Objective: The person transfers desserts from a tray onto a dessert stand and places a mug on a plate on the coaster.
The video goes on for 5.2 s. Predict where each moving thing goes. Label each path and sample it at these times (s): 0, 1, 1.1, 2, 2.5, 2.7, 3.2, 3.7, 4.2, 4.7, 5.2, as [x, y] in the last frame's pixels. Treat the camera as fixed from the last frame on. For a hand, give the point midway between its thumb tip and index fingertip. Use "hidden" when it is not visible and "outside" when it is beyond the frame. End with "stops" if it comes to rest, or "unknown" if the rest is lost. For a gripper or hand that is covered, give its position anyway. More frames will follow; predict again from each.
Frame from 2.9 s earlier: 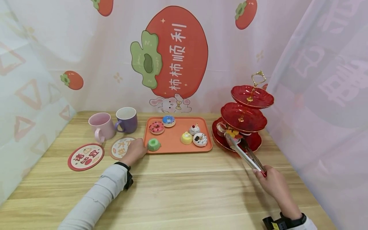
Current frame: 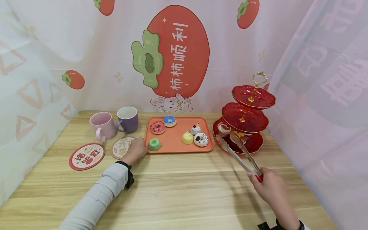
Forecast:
metal tongs with red handles: [246, 161] [223, 159] [222, 159] [221, 157] [223, 156] [225, 154] [232, 147] [241, 141] [250, 133] [251, 128] [250, 127]
white donut with chocolate drizzle: [201, 139] [201, 139] [201, 139] [201, 139] [202, 137] [203, 134] [208, 126] [216, 119] [228, 112] stops
right hand: [252, 178] [229, 171] [229, 171] [228, 171] [231, 170] [232, 168] [239, 161] [248, 157] [257, 146] [259, 143] [257, 141]

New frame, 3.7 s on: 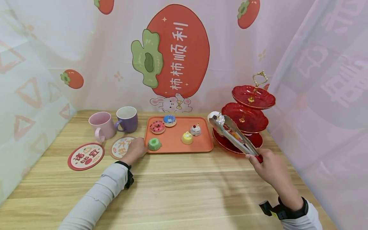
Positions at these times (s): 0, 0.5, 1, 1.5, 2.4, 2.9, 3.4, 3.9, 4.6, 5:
metal tongs with red handles: [241, 141] [250, 133] [251, 129] [250, 127] [250, 127] [250, 126] [247, 124] [232, 125] [205, 133] [193, 133]
white donut with chocolate drizzle: [216, 119] [228, 112] stops
right hand: [249, 158] [257, 147] [259, 144] [258, 141] [258, 141] [257, 141] [254, 139] [238, 140] [213, 144] [201, 145]

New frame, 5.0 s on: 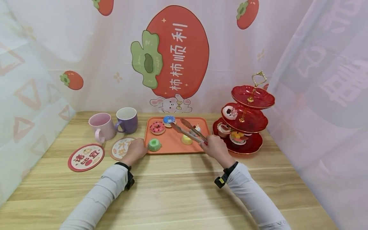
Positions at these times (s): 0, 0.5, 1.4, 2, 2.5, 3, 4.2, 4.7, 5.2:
metal tongs with red handles: [193, 134] [189, 134] [183, 132] [184, 132] [189, 132] [196, 136] [225, 147] [243, 145] [262, 141]
blue frosted donut: [169, 121] [169, 121] [170, 121] [171, 120] [173, 119] [177, 122] [202, 128] [215, 122] [234, 116]
right hand: [201, 145] [195, 144] [188, 142] [189, 142] [195, 143] [204, 148] [236, 162] [251, 160] [271, 157]

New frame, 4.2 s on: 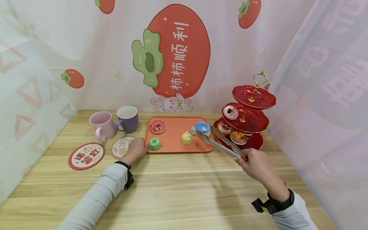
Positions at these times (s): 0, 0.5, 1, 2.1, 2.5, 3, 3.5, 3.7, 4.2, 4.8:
metal tongs with red handles: [226, 146] [243, 145] [263, 141] [283, 138] [282, 132] [275, 130] stops
blue frosted donut: [202, 128] [216, 122] [235, 116] [257, 117] [260, 114] [256, 112] stops
right hand: [236, 162] [251, 160] [271, 157] [292, 155] [290, 148] [284, 145] stops

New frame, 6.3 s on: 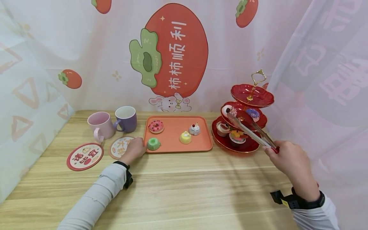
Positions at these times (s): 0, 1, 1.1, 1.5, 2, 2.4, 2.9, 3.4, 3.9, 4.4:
metal tongs with red handles: [258, 135] [225, 137] [220, 138] [208, 140] [192, 142] [184, 141] [178, 139] [174, 139] stops
right hand: [266, 150] [232, 148] [228, 149] [216, 152] [200, 155] [192, 154] [185, 150] [180, 150] stops

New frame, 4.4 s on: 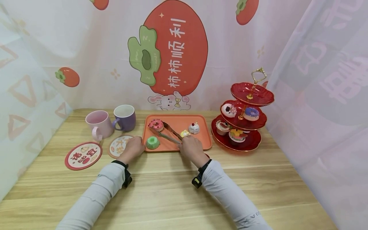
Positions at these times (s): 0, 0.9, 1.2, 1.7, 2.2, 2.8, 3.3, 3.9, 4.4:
metal tongs with red handles: [171, 136] [171, 136] [173, 139] [177, 142] [183, 145] [195, 146] [204, 147] [221, 142] [236, 140]
pink sprinkled donut: [156, 125] [156, 124] [157, 127] [159, 130] [164, 132] [174, 132] [182, 129] [198, 121] [214, 118]
right hand: [178, 147] [179, 148] [180, 150] [184, 155] [191, 158] [204, 161] [213, 162] [229, 156] [246, 154]

